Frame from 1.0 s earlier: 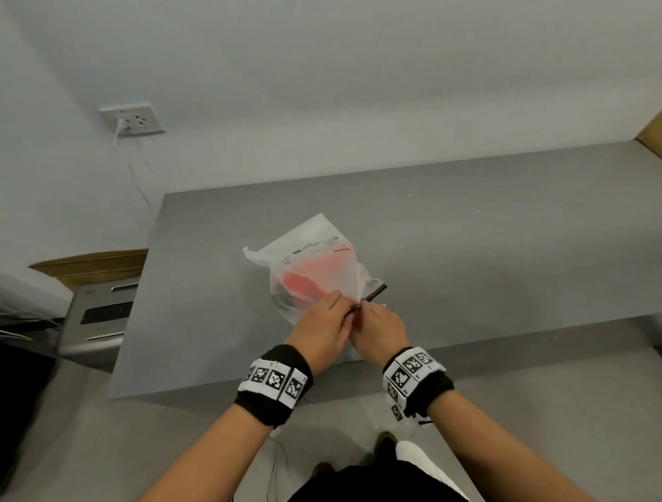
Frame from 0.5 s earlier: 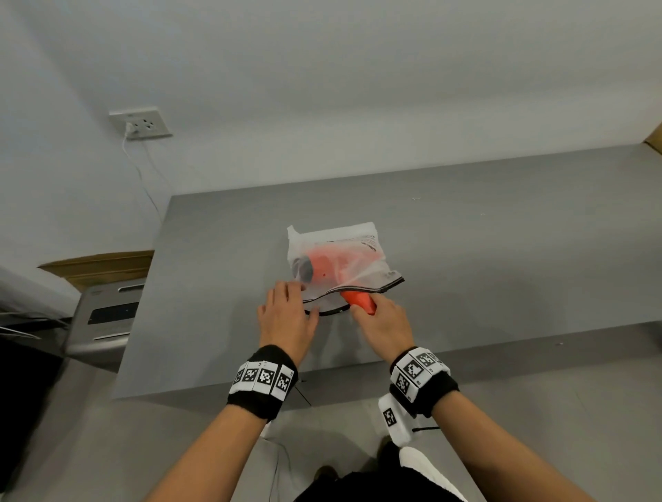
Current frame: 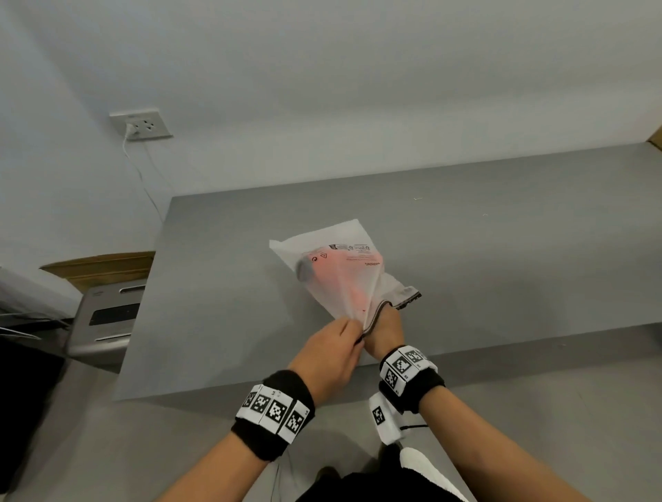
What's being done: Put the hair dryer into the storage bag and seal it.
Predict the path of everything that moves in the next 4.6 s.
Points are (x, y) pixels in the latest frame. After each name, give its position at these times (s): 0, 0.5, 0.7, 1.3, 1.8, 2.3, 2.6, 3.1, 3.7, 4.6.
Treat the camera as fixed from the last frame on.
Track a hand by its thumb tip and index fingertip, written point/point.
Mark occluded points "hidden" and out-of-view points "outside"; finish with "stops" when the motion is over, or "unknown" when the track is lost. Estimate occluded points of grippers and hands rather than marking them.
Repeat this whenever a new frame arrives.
translucent zip storage bag: (341, 274) (317, 268) (316, 280) (315, 286) (341, 285) (334, 283) (339, 282) (343, 287) (347, 283) (352, 295)
orange-red hair dryer with black cord: (339, 272) (313, 273) (305, 287) (290, 290) (315, 276) (313, 278) (312, 272) (318, 274) (316, 275) (323, 287)
left hand: (362, 341)/(357, 342) (360, 279)/(358, 279) (392, 306)/(392, 307) (390, 304)/(392, 303) (339, 321)/(332, 292) (319, 332)/(316, 314) (342, 331)/(339, 307) (356, 343)/(358, 320) (342, 315)/(348, 295) (386, 349)/(394, 348)
right hand: (356, 318)/(357, 326) (353, 327)/(350, 300) (346, 338)/(340, 322) (370, 294)/(380, 279) (337, 301)/(336, 281) (352, 298)/(349, 290) (358, 302)/(357, 291) (363, 301)/(362, 303) (389, 297)/(393, 312) (407, 257)/(396, 253)

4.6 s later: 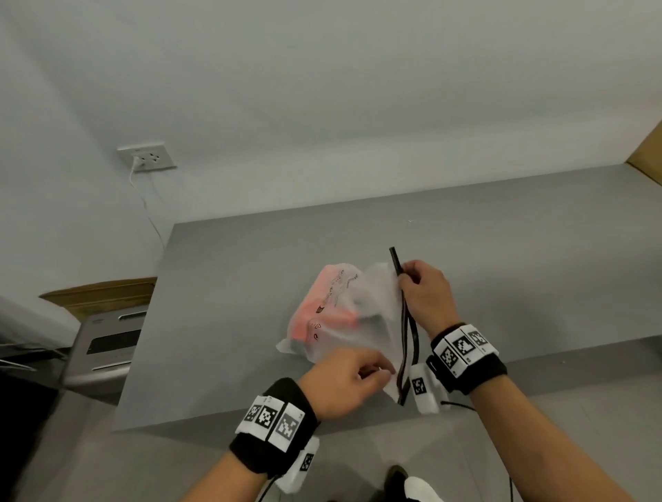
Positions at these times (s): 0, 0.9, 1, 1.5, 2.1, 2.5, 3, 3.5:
translucent zip storage bag: (352, 316) (332, 305) (323, 303) (319, 316) (313, 306) (312, 307) (320, 294) (336, 319)
orange-red hair dryer with black cord: (323, 308) (320, 344) (313, 342) (318, 345) (311, 344) (310, 344) (313, 331) (307, 328)
left hand: (386, 369)/(394, 368) (288, 240)/(291, 242) (274, 241)/(279, 244) (292, 249)/(300, 253) (261, 249)/(269, 252) (252, 253)/(263, 254) (274, 264)/(281, 255) (313, 360)/(324, 351)
right hand: (403, 278)/(393, 275) (353, 276)/(346, 263) (374, 264)/(371, 269) (299, 253)/(309, 259) (357, 271)/(363, 279) (379, 282)/(384, 283) (335, 299)/(338, 288) (368, 321)/(372, 332)

